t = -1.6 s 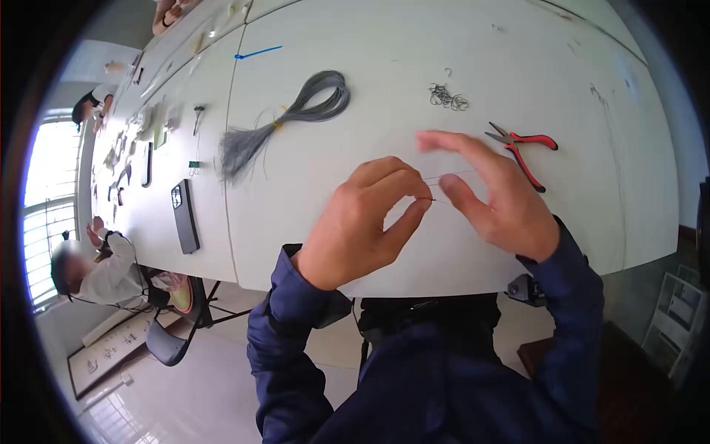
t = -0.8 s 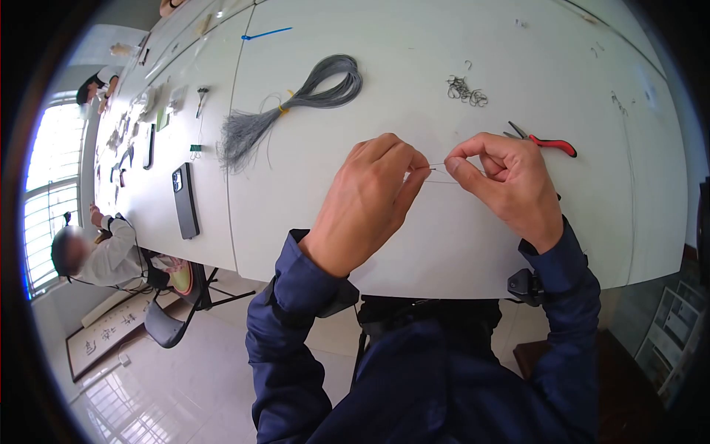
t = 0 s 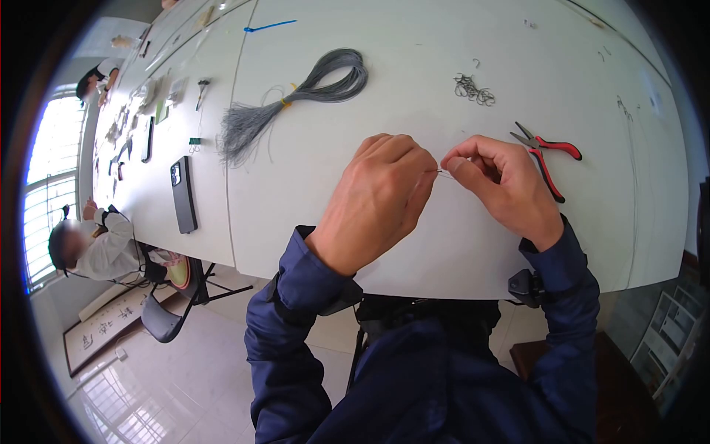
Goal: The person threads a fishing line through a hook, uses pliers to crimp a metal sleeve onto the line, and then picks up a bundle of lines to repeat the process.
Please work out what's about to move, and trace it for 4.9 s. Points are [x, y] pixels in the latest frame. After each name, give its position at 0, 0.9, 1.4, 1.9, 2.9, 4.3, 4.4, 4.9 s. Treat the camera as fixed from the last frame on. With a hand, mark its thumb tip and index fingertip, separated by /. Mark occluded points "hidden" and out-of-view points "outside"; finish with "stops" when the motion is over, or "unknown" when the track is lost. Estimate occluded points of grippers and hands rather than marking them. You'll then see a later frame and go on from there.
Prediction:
single gray fishing line: [445, 175] [445, 175] [444, 169] [440, 175] [443, 179] [455, 191] stops
right hand: [452, 165]/[454, 169] [447, 160]/[447, 173] [454, 160]/[453, 166] [445, 163]/[444, 167] [461, 176]/[463, 180] [460, 168]/[456, 169] stops

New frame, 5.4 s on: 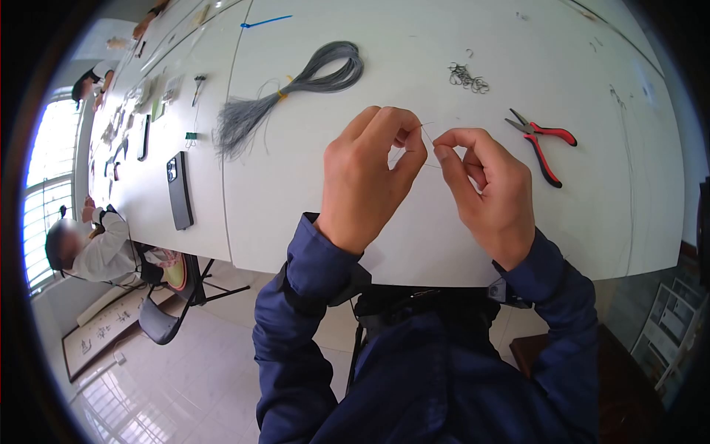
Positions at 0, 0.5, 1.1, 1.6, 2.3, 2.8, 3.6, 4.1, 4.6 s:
small metal fishing hook: [422, 125] [451, 162] [453, 143] [442, 129] [447, 134] [454, 147] [452, 125] [454, 134] [466, 146]
single gray fishing line: [432, 165] [463, 169] [448, 170] [442, 168] [454, 169] [468, 170] [459, 133] [462, 180] [475, 176]
left hand: [413, 138]/[413, 129] [432, 168]/[440, 163] [436, 150]/[436, 146] [426, 136]/[426, 131] [434, 144]/[432, 137] [441, 158]/[441, 149] [436, 139]/[437, 131] [442, 145]/[442, 142] [449, 155]/[447, 149]
right hand: [444, 152]/[447, 145] [452, 136]/[454, 143] [444, 147]/[443, 150] [459, 155]/[461, 150] [472, 162]/[475, 158] [476, 138]/[479, 141] [461, 163]/[465, 160] [470, 142]/[473, 132] [466, 126]/[466, 131]

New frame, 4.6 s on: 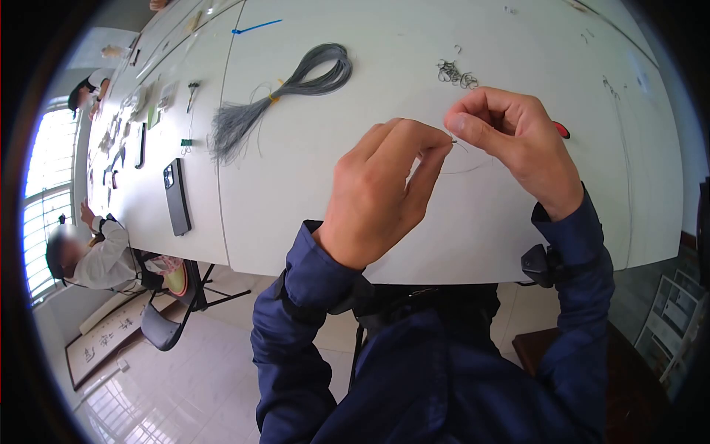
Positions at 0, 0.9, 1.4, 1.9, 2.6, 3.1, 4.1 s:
small metal fishing hook: [453, 141] [453, 151] [437, 132] [440, 149] [426, 131] [433, 135] [430, 135]
single gray fishing line: [464, 171] [461, 174] [438, 174] [449, 183] [440, 175] [450, 176] [445, 173]
left hand: [436, 150]/[434, 144] [437, 156]/[437, 152] [419, 141]/[418, 136] [424, 156]/[425, 149] [416, 141]/[410, 133] [421, 146]/[421, 127] [417, 145]/[410, 135]
right hand: [453, 121]/[454, 126] [449, 123]/[456, 125] [442, 155]/[444, 150] [446, 134]/[451, 129] [433, 139]/[431, 138] [445, 129]/[442, 133] [436, 134]/[437, 137]

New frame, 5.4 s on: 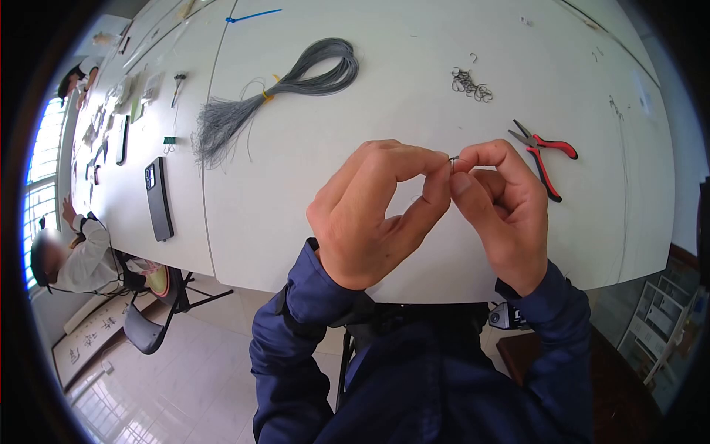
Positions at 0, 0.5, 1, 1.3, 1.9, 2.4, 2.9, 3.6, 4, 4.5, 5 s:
small metal fishing hook: [453, 159] [447, 147] [465, 182] [462, 177] [462, 174] [455, 168] [457, 174] [451, 175] [450, 168] [448, 165] hidden
single gray fishing line: [453, 169] [448, 164] [476, 208] [471, 209] [463, 222] [451, 211] [452, 214] [466, 226] [462, 225] [456, 216] [403, 206]
left hand: [432, 168]/[427, 159] [431, 160]/[431, 153] [440, 189]/[443, 183] [440, 184]/[440, 176] [439, 184]/[444, 179] [435, 175]/[435, 170] [439, 180]/[438, 175] [434, 185]/[431, 180] [437, 178]/[431, 171] [433, 175]/[433, 166] [389, 103]/[403, 105]
right hand: [451, 177]/[453, 172] [457, 181]/[461, 171] [468, 156]/[470, 158] [466, 171]/[463, 172] [478, 183]/[483, 177] [468, 206]/[471, 199] [458, 191]/[463, 186] [459, 173]/[454, 172] [461, 168]/[459, 173] [457, 170]/[457, 171] [429, 165]/[418, 169]

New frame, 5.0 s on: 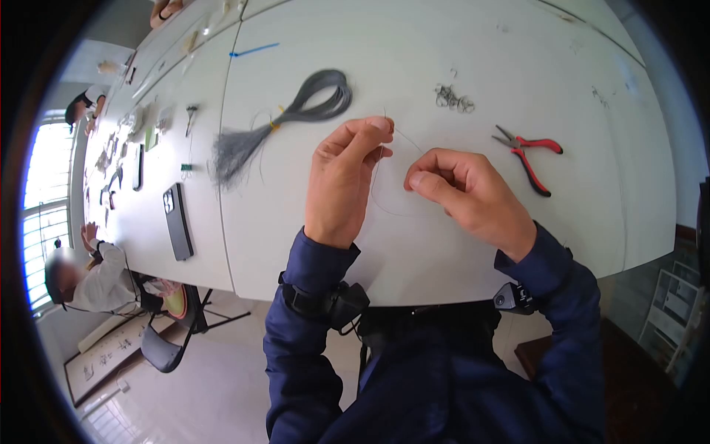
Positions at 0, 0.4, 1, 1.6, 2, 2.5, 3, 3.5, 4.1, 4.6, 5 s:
red-handled pliers: [521, 147] [521, 147] [521, 147] [522, 149] [466, 149] [436, 152] [433, 153] [437, 153] [493, 113] [645, 144] [628, 163]
single gray fishing line: [395, 213] [389, 127] [407, 136] [423, 167] [422, 171] [405, 185] [403, 186] [406, 187] [436, 105] [517, 116] [486, 133]
left hand: [375, 127]/[388, 126] [364, 115]/[378, 116] [365, 117]/[376, 121] [379, 123]/[391, 125] [389, 127]/[402, 131] [389, 127]/[401, 128] [388, 128]/[400, 128] [389, 128]/[400, 130] [390, 136]/[400, 142] [396, 139]/[406, 150] [394, 133]/[406, 141]
right hand: [413, 176]/[407, 180] [398, 136]/[392, 154] [422, 146]/[432, 161] [530, 168]/[540, 137] [465, 162]/[471, 146] [433, 162]/[442, 153] [429, 159]/[439, 158] [431, 158]/[441, 158] [488, 115]/[492, 124] [647, 139]/[636, 142] [639, 162]/[616, 162]

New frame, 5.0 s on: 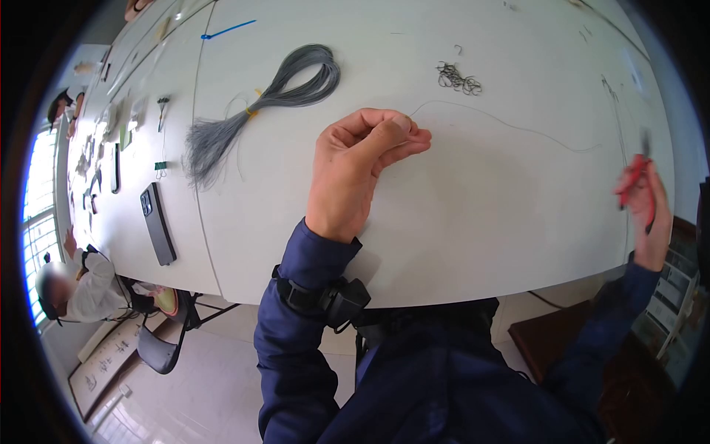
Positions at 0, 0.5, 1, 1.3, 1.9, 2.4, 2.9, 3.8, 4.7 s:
red-handled pliers: [642, 164] [460, 154] [511, 122] [558, 118] [532, 199] [457, 157] [451, 161] [468, 161] [469, 212]
small metal fishing hook: hidden hidden hidden hidden hidden hidden hidden [449, 164] [419, 164]
single gray fishing line: [506, 123] [513, 126] [481, 89] [506, 82] [509, 119] [520, 126] [515, 127] [531, 136] [523, 140]
left hand: [395, 119]/[409, 129] [406, 129]/[415, 136] [391, 121]/[408, 136] [389, 123]/[408, 134] [388, 115]/[411, 122] [405, 125]/[419, 132] [407, 126]/[416, 132] [422, 179]/[433, 150] [404, 176]/[404, 171]
right hand: [653, 165]/[630, 160] [465, 151]/[456, 188] [522, 117]/[502, 151] [574, 116]/[541, 134] [535, 202]/[538, 213] [462, 152]/[450, 189] [453, 157]/[446, 187] [467, 168]/[459, 200] [462, 217]/[455, 234]

